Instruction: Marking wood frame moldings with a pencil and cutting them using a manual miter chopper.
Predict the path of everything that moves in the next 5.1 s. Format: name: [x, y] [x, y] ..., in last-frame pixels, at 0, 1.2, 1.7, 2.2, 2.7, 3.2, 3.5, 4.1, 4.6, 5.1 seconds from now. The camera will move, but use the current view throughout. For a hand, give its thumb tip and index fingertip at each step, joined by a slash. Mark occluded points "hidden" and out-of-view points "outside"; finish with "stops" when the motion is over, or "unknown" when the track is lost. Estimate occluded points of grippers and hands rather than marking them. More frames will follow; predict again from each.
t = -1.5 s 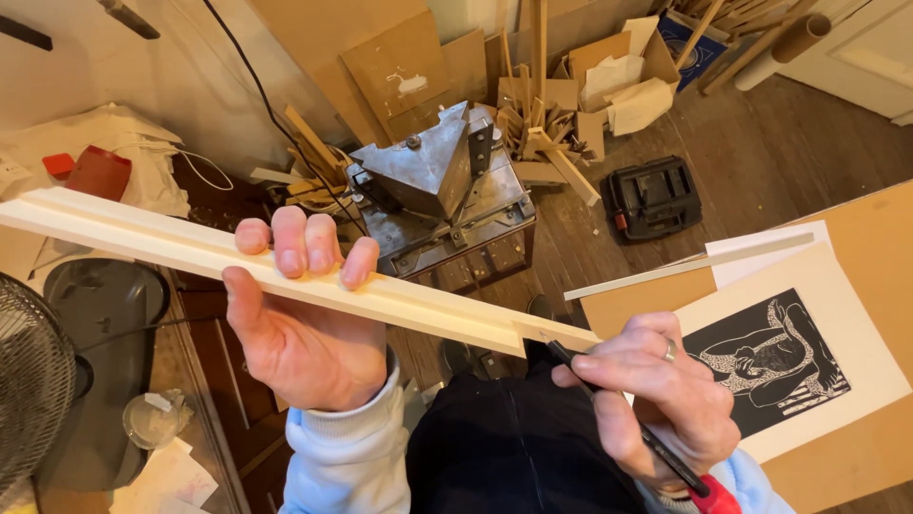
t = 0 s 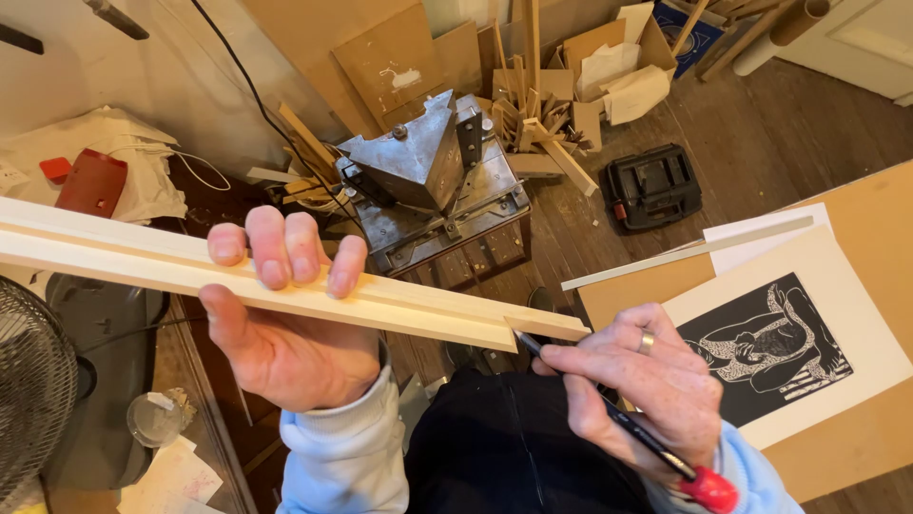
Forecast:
long pale wood frame molding: [285, 266] [458, 266] [408, 299] [412, 294] [405, 306] [414, 303] [419, 304] [421, 303] [420, 312] [358, 267]
shorter pale wood frame molding: [257, 294] [664, 287] [644, 302] [653, 304] [653, 304] [647, 294] [648, 284] [650, 272] stops
black pencil with red cap: [622, 418] [732, 315] [686, 303] [657, 337] [646, 320] [645, 306] [646, 301] [642, 311] [649, 288] [649, 288]
left hand: [201, 298]/[241, 285] [428, 254]/[441, 248] [374, 287]/[380, 284] [377, 284]/[387, 285] [375, 295]/[384, 300] [383, 289]/[390, 289] [386, 291]/[395, 291] [387, 294]/[396, 292] [379, 308]/[386, 303] [331, 276]/[339, 270]
right hand: [579, 363]/[560, 353] [697, 311]/[697, 294] [678, 310]/[675, 298] [654, 339]/[662, 335] [636, 331]/[641, 323] [647, 312]/[636, 298] [646, 305]/[640, 292] [634, 319]/[640, 311] [603, 288]/[600, 276] [472, 243]/[463, 230]

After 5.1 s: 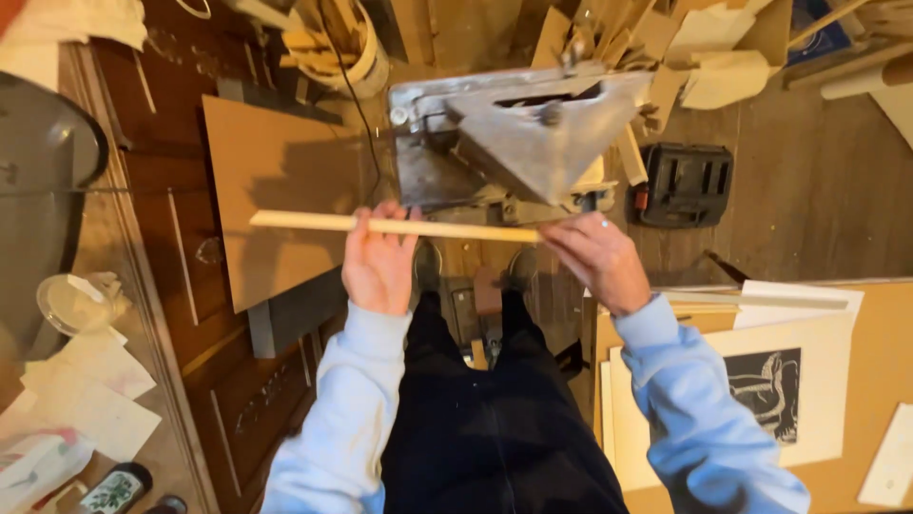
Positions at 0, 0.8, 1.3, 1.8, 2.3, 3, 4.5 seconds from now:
long pale wood frame molding: [399, 227] [388, 199] [394, 199] [324, 202] [371, 183] [388, 196] [391, 210]
left hand: [360, 224]/[370, 218] [435, 210]/[451, 181] [448, 211]/[443, 188] [365, 211]/[371, 199] [409, 206]/[428, 181] [432, 208]/[434, 192] [455, 221]/[455, 193]
right hand: [551, 247]/[549, 230] [577, 218]/[578, 196] [585, 225]/[588, 204] [581, 245]/[586, 223] [600, 262]/[608, 239] [595, 254]/[606, 234] [591, 199]/[597, 186]

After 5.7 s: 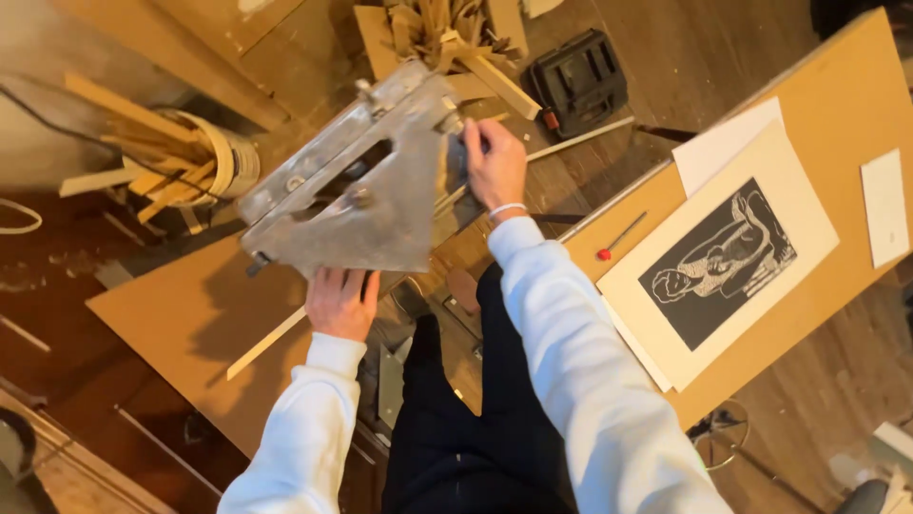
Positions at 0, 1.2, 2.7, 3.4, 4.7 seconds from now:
long pale wood frame molding: [321, 300] [316, 318] [319, 309] [332, 320] [325, 313]
triangular steel miter chopper blade head: [368, 207] [484, 186] [460, 196] [434, 221] [419, 215]
right hand: [468, 123]/[472, 139] [493, 159]/[494, 154] [504, 136]/[495, 143] [476, 135]/[472, 137] [490, 142]/[492, 142]

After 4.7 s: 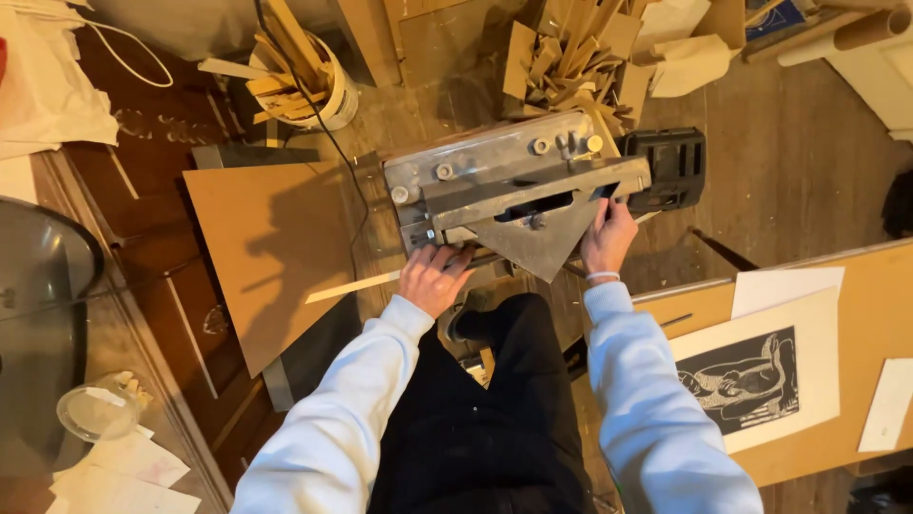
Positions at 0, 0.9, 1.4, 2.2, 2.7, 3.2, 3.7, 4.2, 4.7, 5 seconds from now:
triangular steel miter chopper blade head: [542, 233] [562, 233] [562, 233] [562, 233] [535, 225] [556, 217] [554, 220] [543, 219] [564, 222] [545, 225]
right hand: [604, 193]/[604, 193] [581, 214]/[583, 208] [545, 249]/[541, 225] [614, 187]/[608, 192] [611, 178]/[605, 189] [611, 184]/[606, 191] [622, 191]/[609, 192] [616, 176]/[610, 186] [607, 189]/[603, 194] [625, 187]/[608, 193]

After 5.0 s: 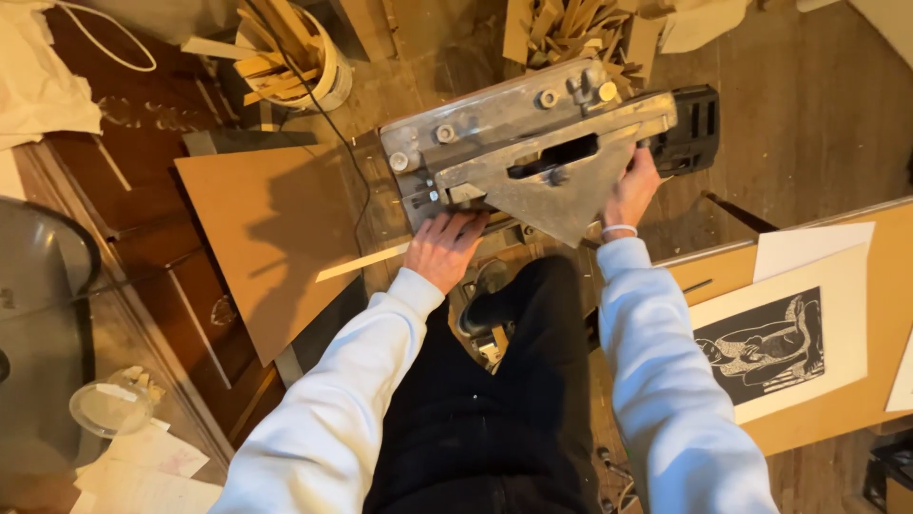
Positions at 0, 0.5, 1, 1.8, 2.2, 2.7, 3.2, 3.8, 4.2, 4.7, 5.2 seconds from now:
triangular steel miter chopper blade head: [561, 190] [564, 185] [583, 191] [555, 183] [573, 187] [584, 194] [580, 194] [572, 192] [553, 194] [579, 196] [578, 190]
right hand: [644, 146]/[626, 155] [636, 145]/[628, 155] [624, 151]/[622, 157] [633, 137]/[625, 148] [637, 147]/[628, 149] [648, 155]/[626, 157] [641, 158]/[622, 161] [635, 147]/[620, 151] [632, 143]/[625, 152] [645, 148]/[628, 147] [631, 145]/[620, 145]

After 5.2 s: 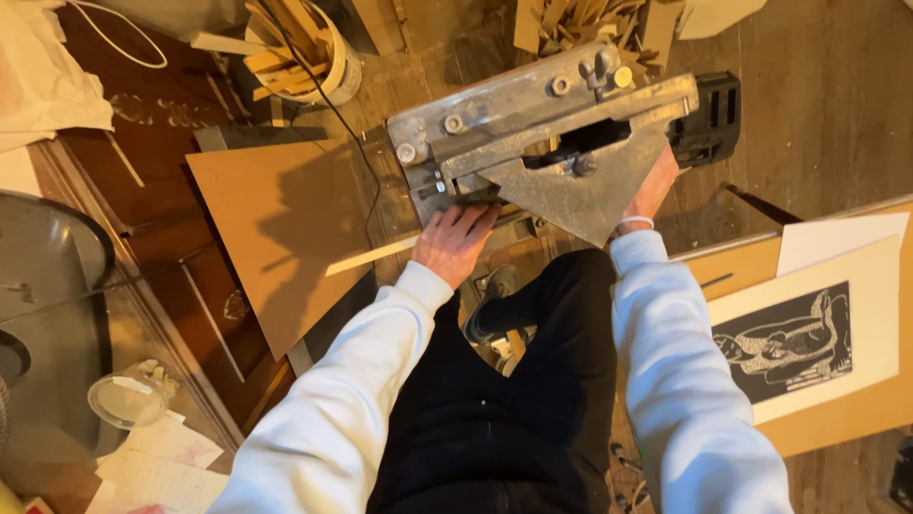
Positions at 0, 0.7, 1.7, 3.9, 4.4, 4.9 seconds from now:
triangular steel miter chopper blade head: [588, 183] [557, 180] [478, 126] hidden hidden hidden
right hand: [642, 135]/[632, 135] [642, 129]/[636, 145] [638, 126]/[633, 130] [527, 167]/[534, 164] [529, 179]/[531, 177] [559, 176]/[557, 178]

